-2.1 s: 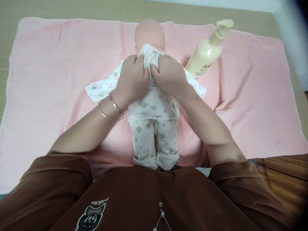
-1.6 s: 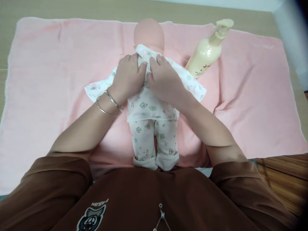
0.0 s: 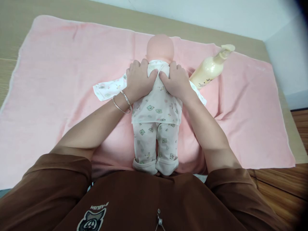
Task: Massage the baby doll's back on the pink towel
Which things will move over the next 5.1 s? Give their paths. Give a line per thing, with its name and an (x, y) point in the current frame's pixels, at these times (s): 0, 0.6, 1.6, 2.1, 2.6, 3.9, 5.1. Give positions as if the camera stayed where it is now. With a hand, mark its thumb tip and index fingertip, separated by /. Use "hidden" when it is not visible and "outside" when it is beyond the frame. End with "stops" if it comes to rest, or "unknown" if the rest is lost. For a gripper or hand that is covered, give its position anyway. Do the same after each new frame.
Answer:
left hand: (158, 66)/(151, 67) (155, 74)/(151, 65) (157, 71)/(159, 77) (155, 76)/(157, 81) (156, 77)/(156, 81) (160, 67)/(153, 67) (157, 70)/(153, 71)

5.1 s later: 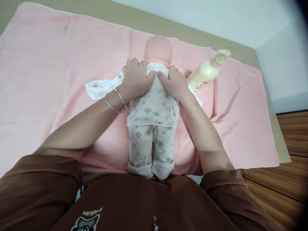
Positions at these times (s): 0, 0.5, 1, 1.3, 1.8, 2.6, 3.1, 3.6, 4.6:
left hand: (154, 71)/(151, 71) (160, 73)/(151, 74) (156, 72)/(150, 78) (154, 74)/(149, 76) (158, 79)/(155, 79) (155, 73)/(154, 81) (161, 77)/(157, 83) (154, 69)/(152, 76) (155, 63)/(149, 70)
right hand: (158, 70)/(165, 74) (158, 70)/(165, 74) (157, 79)/(163, 79) (161, 72)/(165, 74) (159, 72)/(165, 73) (160, 74)/(164, 73) (159, 69)/(163, 78) (157, 75)/(159, 79) (158, 71)/(164, 73)

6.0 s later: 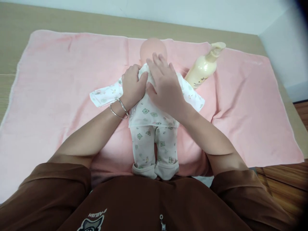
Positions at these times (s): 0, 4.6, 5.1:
baby doll in white patterned pajamas: (152, 107) (180, 109) (180, 109)
left hand: (146, 71)/(142, 77) (150, 91)/(169, 53) unknown

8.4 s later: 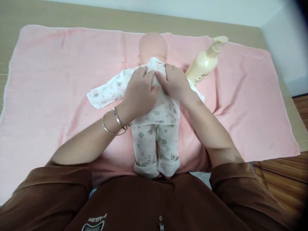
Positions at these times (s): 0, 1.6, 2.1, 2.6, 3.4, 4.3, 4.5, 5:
left hand: (162, 82)/(158, 78) (152, 70)/(148, 74) (153, 71)/(145, 73) (148, 73)/(147, 70) (147, 79)/(150, 83) (145, 69)/(146, 78) (144, 68)/(147, 76) (152, 73)/(149, 78)
right hand: (157, 70)/(162, 72) (153, 76)/(155, 72) (152, 71)/(160, 75) (152, 72)/(160, 75) (156, 69)/(161, 73) unknown

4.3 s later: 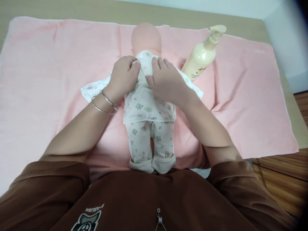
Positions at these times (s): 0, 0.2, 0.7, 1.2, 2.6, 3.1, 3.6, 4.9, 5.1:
left hand: (139, 62)/(141, 72) (139, 62)/(142, 70) (146, 67)/(145, 72) (139, 64)/(140, 64) (138, 62)/(139, 64) (146, 74)/(147, 64) (147, 68)/(152, 70) (144, 65)/(147, 66) (150, 70)/(148, 64)

